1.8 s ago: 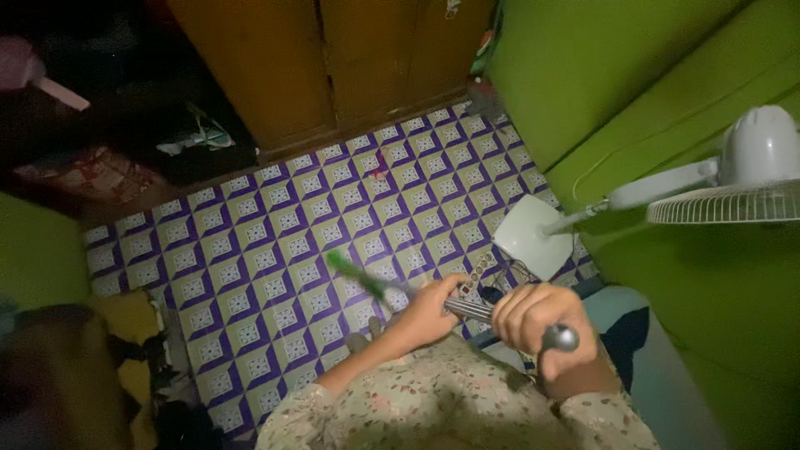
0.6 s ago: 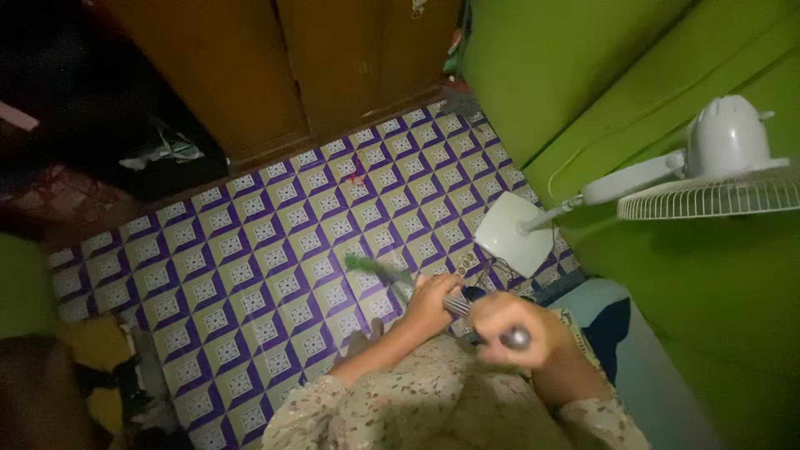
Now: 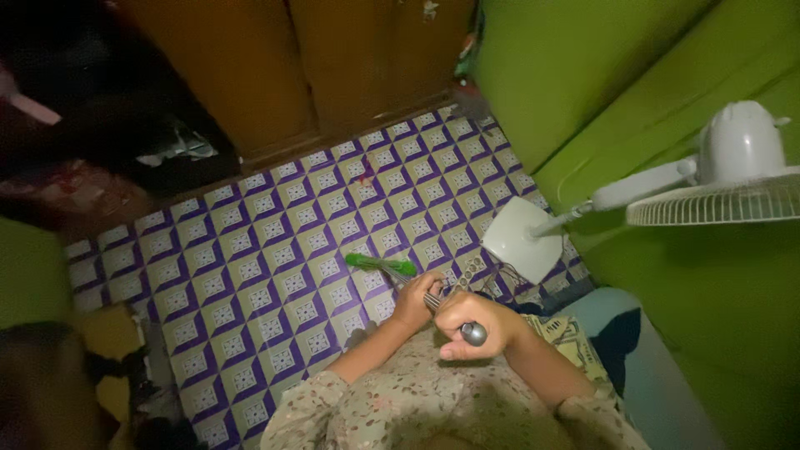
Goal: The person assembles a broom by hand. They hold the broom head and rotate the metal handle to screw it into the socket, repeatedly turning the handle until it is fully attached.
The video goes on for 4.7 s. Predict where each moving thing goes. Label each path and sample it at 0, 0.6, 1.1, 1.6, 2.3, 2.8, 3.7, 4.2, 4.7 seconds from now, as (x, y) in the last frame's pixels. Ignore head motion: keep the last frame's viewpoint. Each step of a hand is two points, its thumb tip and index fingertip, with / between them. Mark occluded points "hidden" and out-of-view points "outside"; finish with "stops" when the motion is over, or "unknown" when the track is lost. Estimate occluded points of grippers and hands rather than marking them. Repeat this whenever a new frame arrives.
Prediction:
broom with green head and metal handle: (400, 283) (387, 288) (373, 288) (304, 358) (310, 287) (262, 369) (257, 328) (260, 346) (284, 310)
left hand: (439, 285)/(441, 276) (419, 292)/(421, 283) (416, 297)/(411, 276) (346, 321)/(349, 311) (358, 284)/(357, 277) (308, 328)/(312, 320) (322, 307)/(325, 286) (305, 314)/(309, 306) (349, 295)/(350, 285)
right hand: (444, 358)/(471, 339) (408, 375)/(433, 357) (417, 375)/(435, 355) (353, 304)/(372, 304) (334, 382)/(357, 356) (303, 325)/(321, 324) (316, 347)/(348, 333) (304, 315)/(323, 316) (288, 373)/(318, 354)

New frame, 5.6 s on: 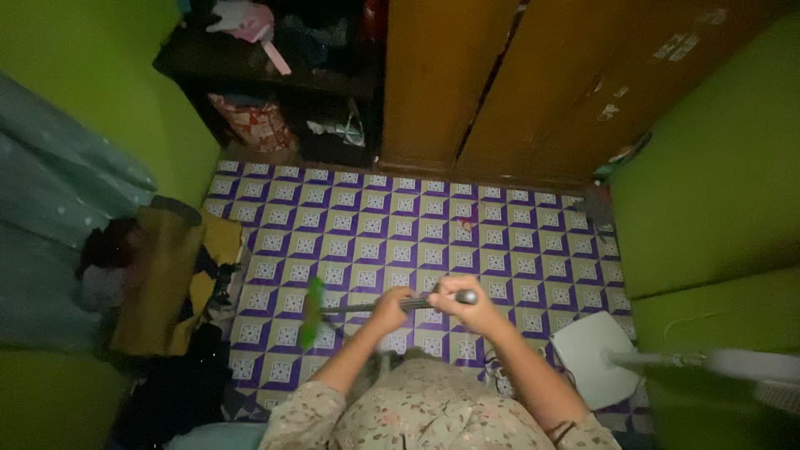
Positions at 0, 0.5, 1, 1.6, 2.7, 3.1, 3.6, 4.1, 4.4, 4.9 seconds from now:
broom with green head and metal handle: (368, 307) (423, 291) (327, 295) (397, 297) (367, 291) (441, 282) (435, 349) (464, 304) (496, 287) (476, 340)
left hand: (409, 304)/(416, 294) (455, 318)/(463, 302) (371, 301)/(371, 286) (448, 301)/(450, 295) (396, 303)/(409, 290) (456, 308)/(464, 303) (485, 353)/(509, 341) (491, 327)/(500, 320) (507, 332)/(514, 310) (521, 357)/(530, 346)
right hand: (431, 301)/(446, 312) (424, 362)/(455, 354) (380, 315)/(392, 321) (431, 316)/(459, 316) (417, 319)/(439, 319) (437, 368)/(458, 362) (530, 337)/(549, 349) (484, 363)/(513, 367) (498, 381)/(531, 379) (547, 364)/(584, 376)

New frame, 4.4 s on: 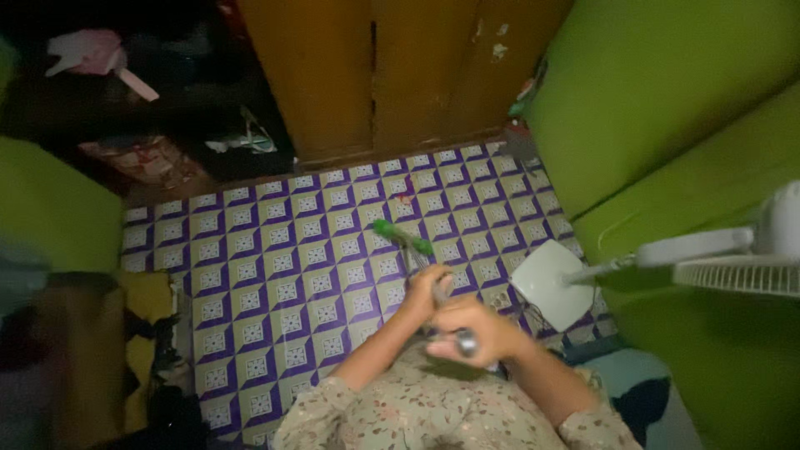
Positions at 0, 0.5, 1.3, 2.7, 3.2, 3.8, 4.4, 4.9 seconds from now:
broom with green head and metal handle: (420, 260) (415, 317) (439, 311) (415, 303) (444, 270) (369, 325) (440, 260) (419, 318)
left hand: (450, 296)/(450, 274) (468, 315)/(473, 302) (491, 326)/(500, 317) (450, 299)/(455, 286) (467, 293)/(475, 269) (406, 306)/(416, 288) (460, 281)/(466, 264) (460, 313)/(471, 302)
right hand: (432, 353)/(462, 340) (473, 321)/(509, 321) (503, 348)/(536, 346) (468, 299)/(492, 307) (465, 353)/(483, 343) (445, 281)/(461, 290) (445, 351)/(470, 344) (493, 286)/(506, 303)

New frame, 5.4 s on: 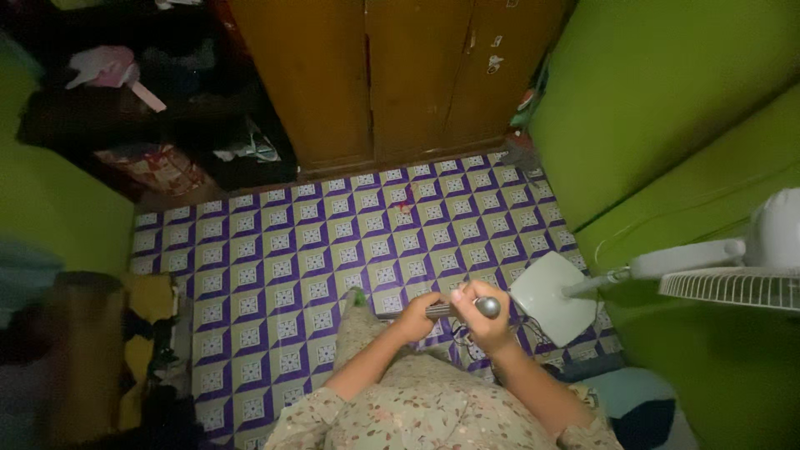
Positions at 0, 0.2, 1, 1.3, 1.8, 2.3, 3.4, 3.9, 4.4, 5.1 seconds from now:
broom with green head and metal handle: (396, 316) (395, 319) (301, 322) (240, 336) (265, 301) (240, 292) (280, 261) (209, 326) (242, 312) (190, 305)
left hand: (439, 315)/(451, 305) (439, 315)/(449, 306) (371, 303)/(379, 286) (292, 315)/(301, 301) (324, 291)/(332, 288) (307, 296)/(320, 274) (317, 289)/(329, 266) (268, 312)/(274, 296) (313, 301)/(322, 303) (264, 298)/(272, 284)
right hand: (459, 292)/(470, 311) (454, 293)/(466, 309) (374, 278)/(391, 285) (298, 284)/(305, 294) (263, 288)/(284, 296) (263, 303)/(286, 300) (237, 315)/(259, 312) (261, 294)/(269, 300) (245, 308)/(269, 314) (223, 292)/(252, 302)

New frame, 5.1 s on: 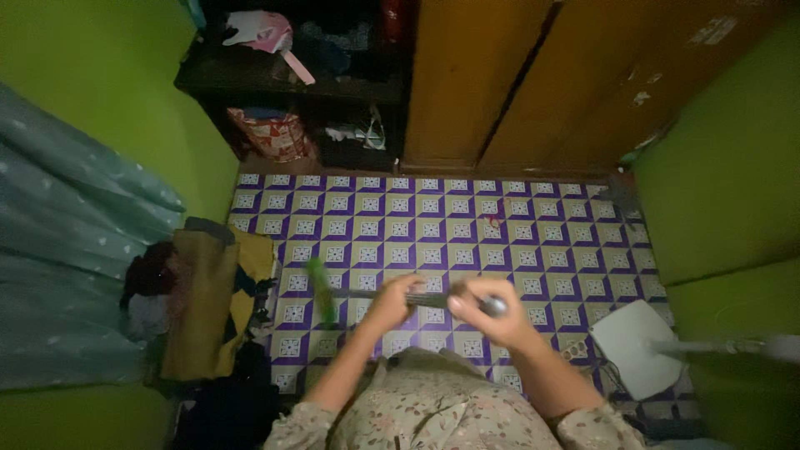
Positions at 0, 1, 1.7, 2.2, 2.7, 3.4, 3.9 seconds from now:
broom with green head and metal handle: (370, 295) (414, 287) (342, 308) (397, 288) (388, 287) (383, 289) (392, 288)
left hand: (414, 297)/(421, 286) (430, 312)/(433, 302) (391, 294)/(396, 292) (420, 314)/(425, 301) (383, 277)/(389, 276) (383, 278)/(387, 278) (400, 286)/(405, 290)
right hand: (454, 305)/(477, 321) (376, 371)/(396, 365) (409, 300)/(420, 314) (361, 344)/(371, 343) (397, 409)/(391, 408) (397, 405)/(398, 407) (373, 326)/(378, 275)

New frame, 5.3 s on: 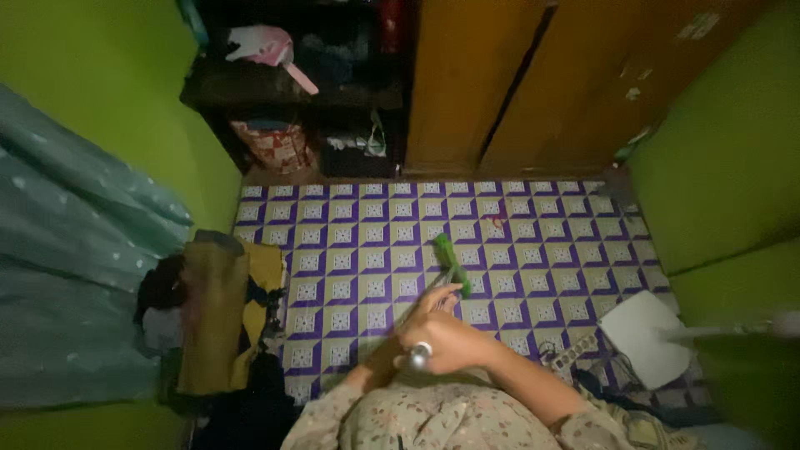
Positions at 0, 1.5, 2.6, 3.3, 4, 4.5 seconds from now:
broom with green head and metal handle: (444, 281) (421, 297) (428, 284) (372, 328) (424, 292) (361, 313)
left hand: (447, 312)/(456, 298) (453, 315)/(465, 301) (447, 314)/(444, 296) (415, 308)/(421, 302) (445, 301)/(451, 304) (408, 298)/(407, 285)
right hand: (403, 361)/(423, 356) (471, 361)/(497, 356) (417, 364)/(419, 357) (440, 296)/(454, 309) (426, 377)/(447, 369) (430, 288)/(440, 298)

